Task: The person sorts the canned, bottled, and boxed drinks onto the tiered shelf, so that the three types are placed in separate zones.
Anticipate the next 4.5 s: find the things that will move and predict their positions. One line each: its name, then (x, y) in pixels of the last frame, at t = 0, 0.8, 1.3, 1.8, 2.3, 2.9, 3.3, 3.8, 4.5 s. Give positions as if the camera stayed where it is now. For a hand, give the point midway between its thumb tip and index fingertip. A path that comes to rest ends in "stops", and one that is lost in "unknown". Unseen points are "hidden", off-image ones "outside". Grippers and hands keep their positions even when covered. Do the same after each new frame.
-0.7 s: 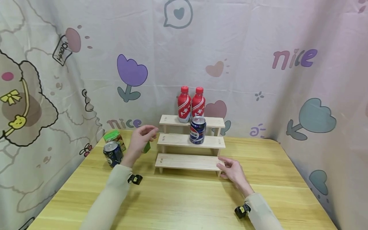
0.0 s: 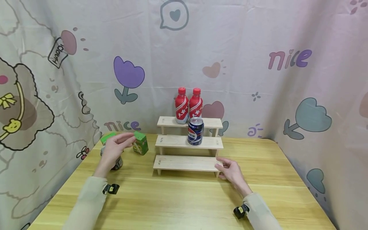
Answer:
blue Pepsi can: (116, 162) (116, 162) (116, 162) (111, 157) (111, 157) (115, 152) (119, 148) (126, 145) (139, 140)
left hand: (128, 137) (106, 143) (102, 146) (104, 149) (106, 152) (109, 146) (112, 141) (119, 138) (132, 132)

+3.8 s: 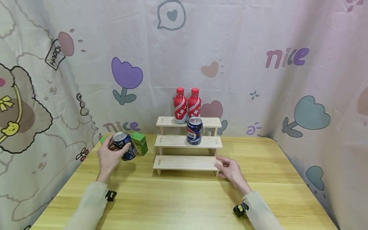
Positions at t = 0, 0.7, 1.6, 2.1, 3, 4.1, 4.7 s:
blue Pepsi can: (125, 146) (138, 141) (159, 136) (166, 134) (175, 132) (179, 131) (178, 130)
left hand: (118, 139) (131, 133) (156, 129) (163, 127) (173, 124) (177, 124) (166, 124)

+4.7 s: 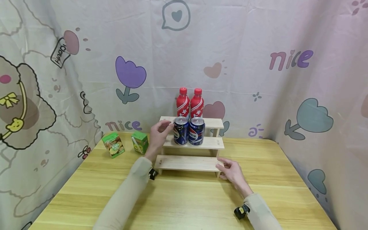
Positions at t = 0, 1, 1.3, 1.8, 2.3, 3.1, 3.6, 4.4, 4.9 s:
green juice box with straw: (140, 142) (140, 142) (140, 142) (141, 143) (142, 143) (142, 148) (144, 149) (150, 150) (159, 151)
left hand: (168, 123) (137, 132) (134, 134) (133, 135) (136, 137) (136, 141) (137, 142) (144, 143) (154, 143)

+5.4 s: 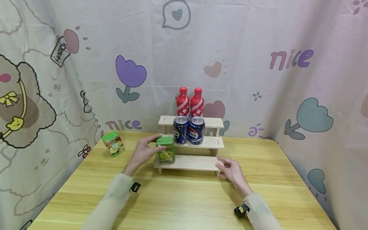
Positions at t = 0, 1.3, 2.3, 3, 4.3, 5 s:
green juice box with straw: (166, 149) (187, 153) (196, 153) stops
left hand: (160, 142) (182, 147) (192, 148) (192, 148) (184, 144) (161, 138)

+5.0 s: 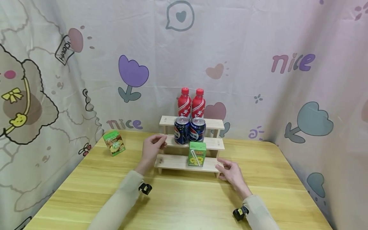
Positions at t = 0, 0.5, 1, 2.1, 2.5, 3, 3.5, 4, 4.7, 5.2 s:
green and brown juice box: (114, 143) (114, 143) (114, 143) (114, 143) (115, 142) (118, 144) (123, 140) (128, 140) (138, 138) (144, 139)
left hand: (162, 138) (149, 140) (132, 140) (104, 138) (105, 136) (107, 138) (111, 136) (116, 134) (125, 132) (132, 133)

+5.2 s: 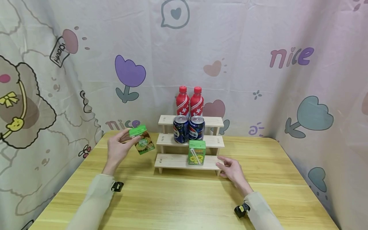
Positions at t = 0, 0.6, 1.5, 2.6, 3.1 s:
green and brown juice box: (142, 139) (146, 143) (161, 149) (177, 153) (180, 153)
left hand: (130, 133) (136, 137) (153, 143) (171, 147) (174, 145)

